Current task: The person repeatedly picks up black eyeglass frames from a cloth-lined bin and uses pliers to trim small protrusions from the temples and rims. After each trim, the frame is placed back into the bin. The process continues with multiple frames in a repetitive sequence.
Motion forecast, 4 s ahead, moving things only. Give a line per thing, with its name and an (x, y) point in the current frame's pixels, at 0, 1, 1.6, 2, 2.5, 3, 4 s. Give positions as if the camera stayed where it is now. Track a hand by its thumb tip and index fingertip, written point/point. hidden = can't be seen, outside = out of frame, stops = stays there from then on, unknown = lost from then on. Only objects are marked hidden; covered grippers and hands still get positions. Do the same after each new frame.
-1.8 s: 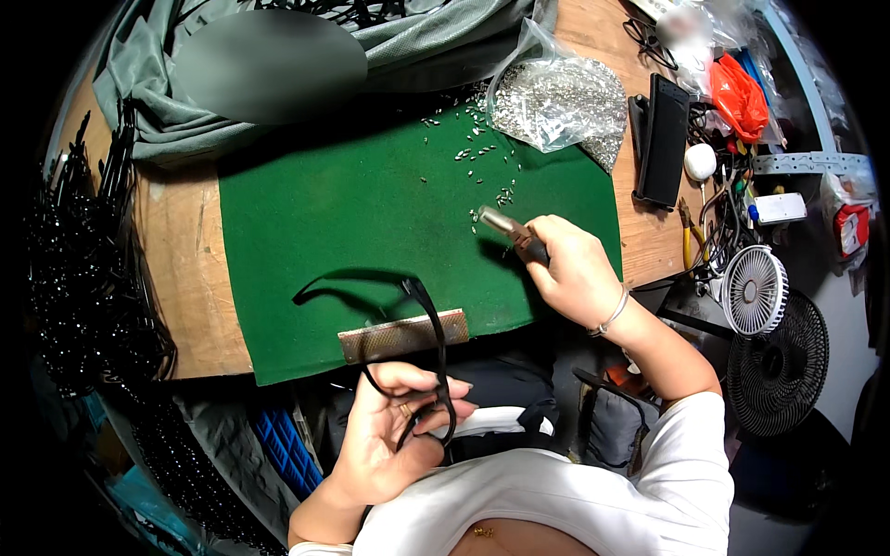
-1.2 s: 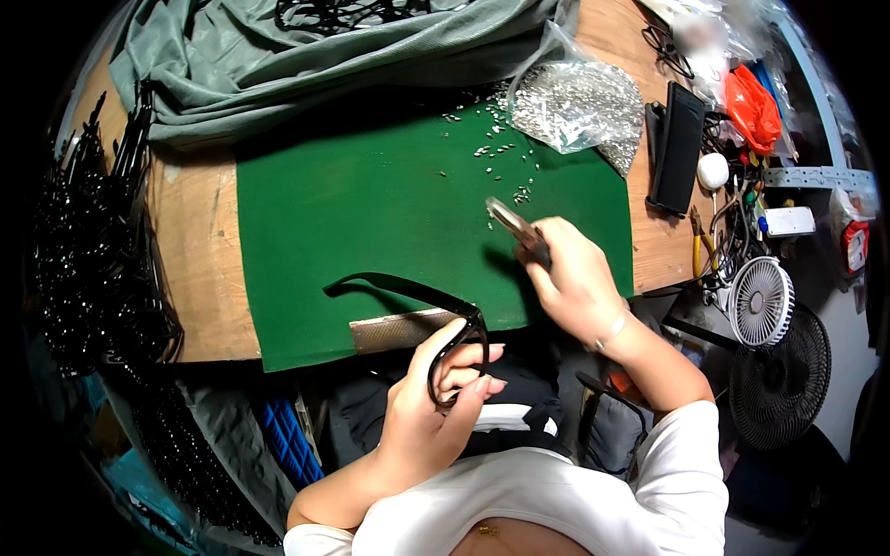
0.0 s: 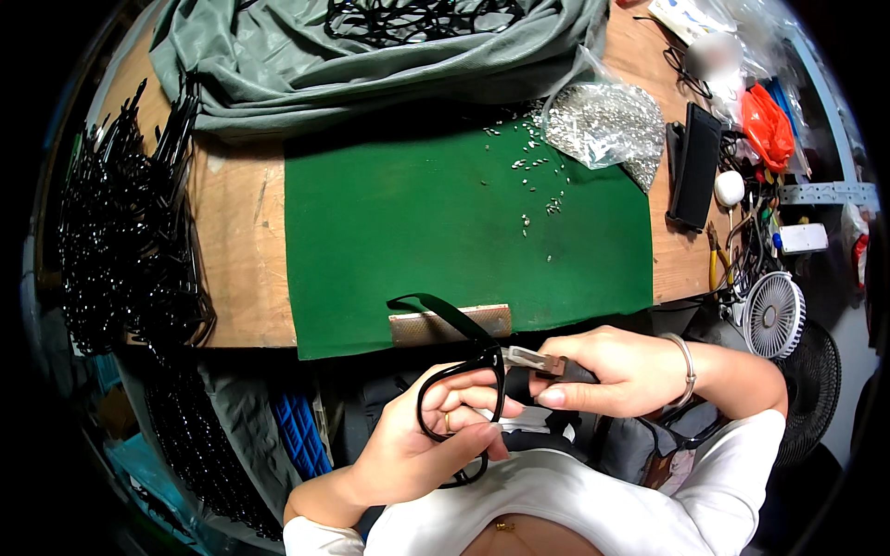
flat-jaw pliers with dark handles: (551, 366) (540, 301) (535, 304) (546, 250) (554, 242) (576, 262) (560, 367)
black eyeglass frame: (487, 389) (377, 303) (299, 280) stops
black eyeglass frame: hidden hidden (378, 16) (438, 226) (421, 270) (459, 247) (467, 247)
left hand: (483, 431)/(489, 369) (396, 379)/(392, 327) (430, 22)/(421, 22) (422, 330)/(345, 251) (483, 378)/(368, 272) (523, 353)/(432, 247) (520, 392)/(413, 247)
right hand: (547, 399)/(541, 379) (533, 327)/(535, 300) (538, 326)/(537, 298) (563, 269)/(565, 256) (559, 269)/(565, 255) (556, 296)/(562, 285) (554, 405)/(546, 383)

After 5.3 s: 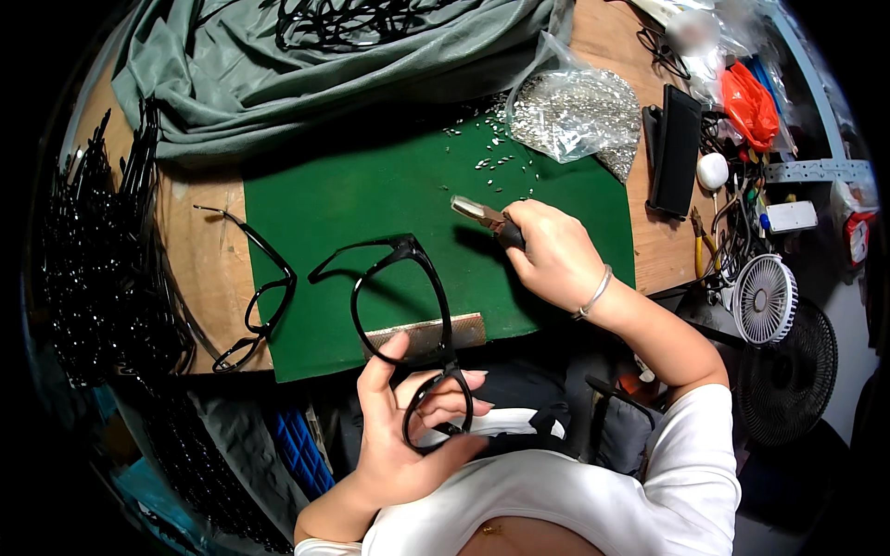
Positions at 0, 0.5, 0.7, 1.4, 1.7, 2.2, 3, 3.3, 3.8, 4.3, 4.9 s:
flat-jaw pliers with dark handles: (494, 221) (483, 220) (488, 223) (500, 270) (530, 336) (510, 366) (508, 274) (508, 275) (512, 293) (495, 284) (486, 249)
black eyeglass frame: (439, 353) (453, 346) (453, 347) (472, 366) (456, 398) (468, 412) (324, 304) (273, 274) (276, 288) stops
black eyeglass frame: hidden hidden hidden hidden hidden hidden hidden hidden (315, 25) (139, 215) (431, 319)
left hand: (476, 437)/(415, 347) (456, 373)/(454, 348) (467, 373)/(450, 327) (485, 405)/(464, 334) (460, 433)/(456, 365) (467, 437)/(470, 381) (334, 349)/(315, 304) (269, 290)/(249, 261) (310, 34)/(308, 28) (85, 215)/(145, 113) (472, 427)/(369, 334)
right hand: (513, 247)/(516, 229) (503, 243)/(507, 225) (507, 244)/(508, 228) (473, 314)/(470, 322) (515, 383)/(514, 372) (507, 397)/(526, 369) (504, 308)/(508, 288) (499, 305)/(505, 288) (507, 319)/(509, 294) (518, 295)/(511, 246) (511, 265)/(511, 248)

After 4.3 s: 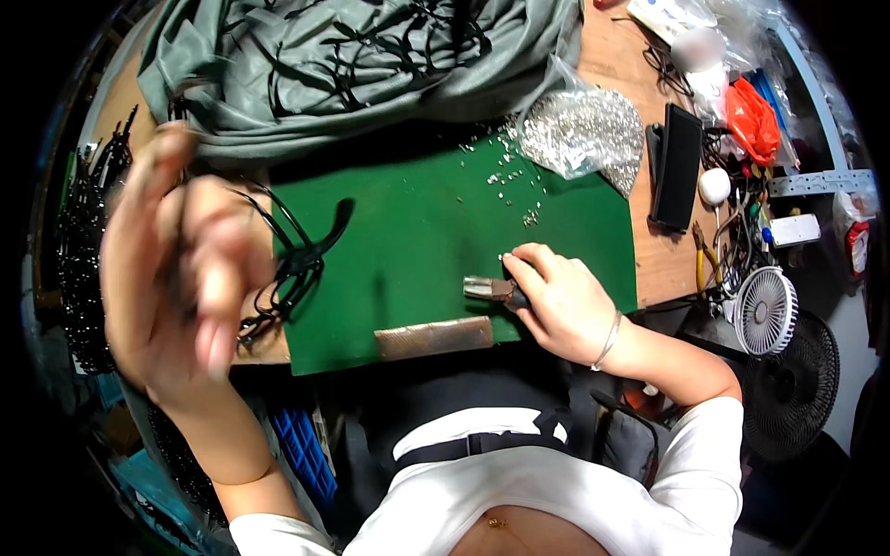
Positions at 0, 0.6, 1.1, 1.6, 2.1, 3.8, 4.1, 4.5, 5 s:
flat-jaw pliers with dark handles: (501, 291) (493, 258) (557, 315) (534, 296) (534, 329) (516, 270) (506, 272) (497, 285) (520, 377)
black eyeglass frame: (188, 208) (439, 317) (446, 267) (463, 254) (412, 271) (449, 352) (467, 359) (476, 389) (457, 405)
left hand: (141, 203)/(191, 121) (474, 421)/(383, 329) (510, 362)/(429, 291) (508, 366)/(440, 274) (475, 402)/(379, 290) (466, 382)/(451, 356) (485, 380)/(456, 326) (480, 421)/(464, 346) (456, 449)/(459, 381)
right hand: (522, 302)/(515, 255) (516, 273)/(516, 257) (517, 349)/(522, 337) (508, 352)/(507, 350) (514, 393)/(508, 367) (494, 303)/(502, 294) (466, 320)/(471, 318) (474, 339)/(477, 341) (512, 413)/(519, 393)

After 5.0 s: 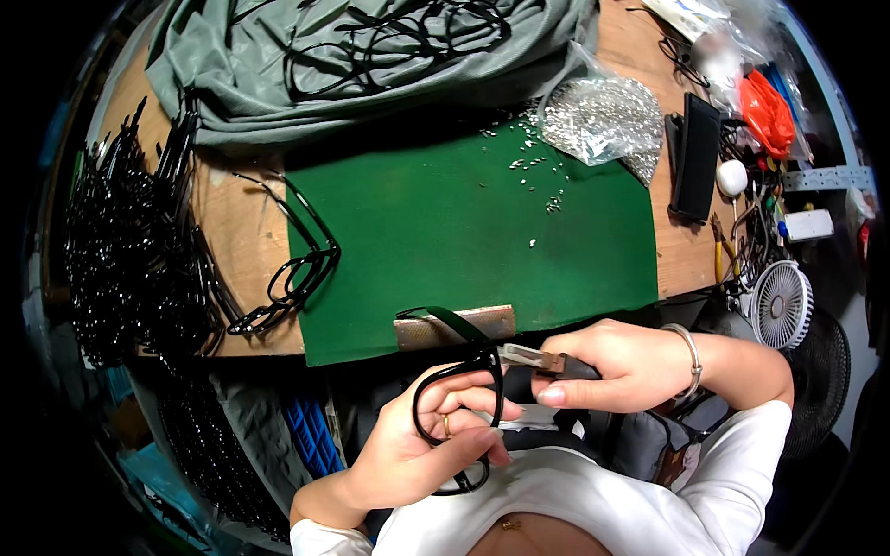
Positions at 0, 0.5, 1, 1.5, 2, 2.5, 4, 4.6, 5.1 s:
flat-jaw pliers with dark handles: (551, 364) (554, 283) (557, 265) (568, 168) (532, 241) (535, 243) (520, 278) (519, 371) (530, 354)
black eyeglass frame: (487, 392) (500, 390) (507, 370) (493, 330) (481, 341) (488, 343) (487, 372) (467, 405) (423, 343)
left hand: (484, 438)/(489, 368) (499, 431)/(503, 365) (519, 405)/(507, 336) (506, 364)/(483, 299) (492, 375)/(472, 319) (498, 376)/(477, 316) (504, 410)/(479, 338) (467, 440)/(473, 378) unknown
right hand: (544, 400)/(547, 382) (521, 343)/(519, 329) (519, 308)/(512, 303) (546, 198)/(551, 187) (550, 262)/(551, 241) (547, 262)/(547, 246) (493, 329)/(492, 331) (521, 406)/(523, 386) (535, 389)/(550, 371)

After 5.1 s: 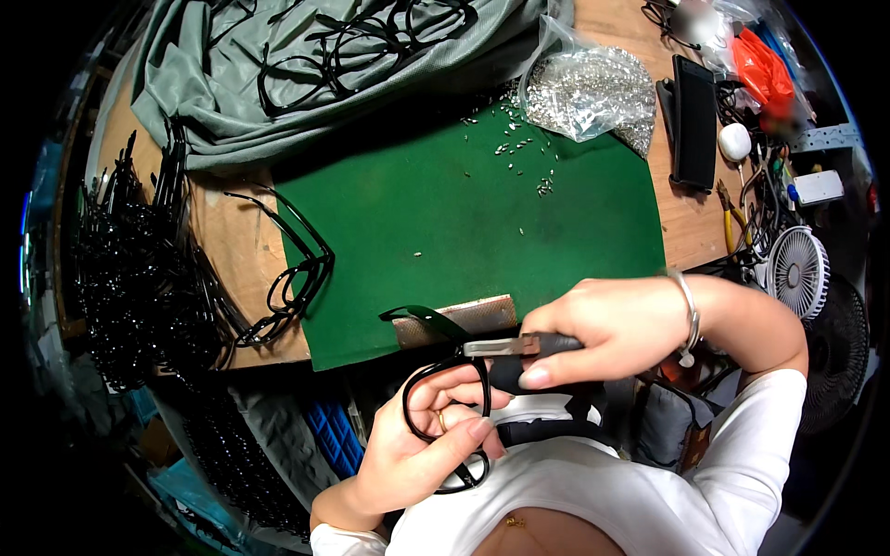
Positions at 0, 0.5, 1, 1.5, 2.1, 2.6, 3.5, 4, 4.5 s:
flat-jaw pliers with dark handles: (526, 346) (525, 266) (542, 265) (554, 223) (514, 220) (577, 300) (526, 380) (522, 351) (425, 300)
black eyeglass frame: (419, 341) (379, 283) (326, 277) stops
black eyeglass frame: (407, 28) (407, 28) (407, 28) (395, 119) (439, 311) (447, 252) (410, 268) (409, 263) (379, 350)
right hand: (530, 383)/(550, 362) (521, 297)/(525, 279) (530, 300)/(534, 278) (558, 245)/(560, 229) (530, 240)/(538, 225) (538, 335)/(540, 311) (529, 421)/(534, 394) (533, 397)/(536, 363) (462, 293)/(429, 258)

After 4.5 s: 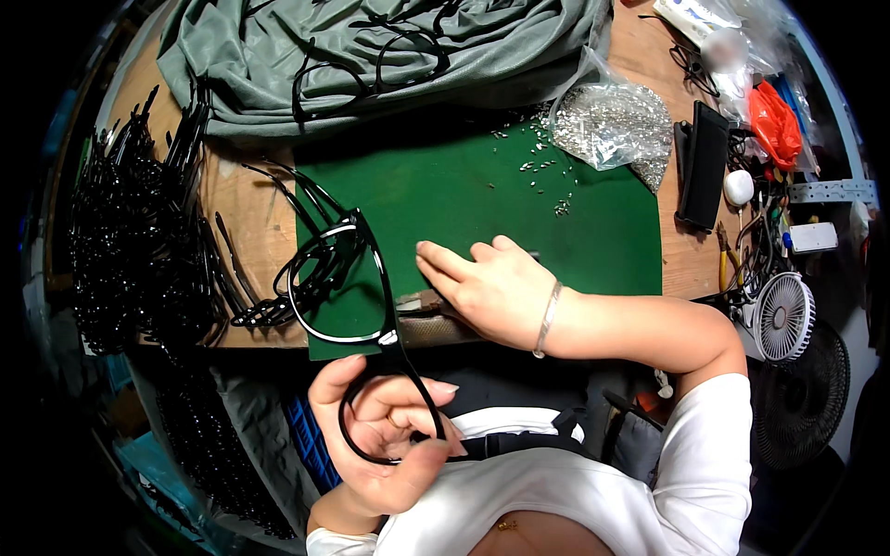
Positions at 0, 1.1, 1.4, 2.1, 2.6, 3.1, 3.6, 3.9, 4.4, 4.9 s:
flat-jaw pliers with dark handles: (431, 302) (516, 299) (524, 271) (504, 285) (524, 302) (505, 304) (536, 377) (520, 376) (537, 315) (527, 286)
black eyeglass frame: (392, 345) (470, 347) (478, 348) (483, 380) (479, 390) (490, 384) (472, 403) (473, 410) (478, 398) (352, 226)
left hand: (442, 443)/(343, 353) (492, 374)/(462, 320) (503, 377)/(472, 318) (485, 426)/(472, 348) (484, 432)/(477, 358) (494, 423)/(486, 354) (472, 447)/(480, 383) (472, 444)/(482, 382) (481, 430)/(484, 362) (366, 257)/(352, 221)
right hand: (468, 299)/(441, 261) (490, 326)/(492, 311) (486, 309)/(493, 309) (490, 338)/(488, 347) (506, 348)/(508, 336) (485, 350)/(495, 350) (534, 412)/(533, 396) (519, 406)/(529, 383) (540, 356)/(545, 331) (524, 312)/(528, 285)

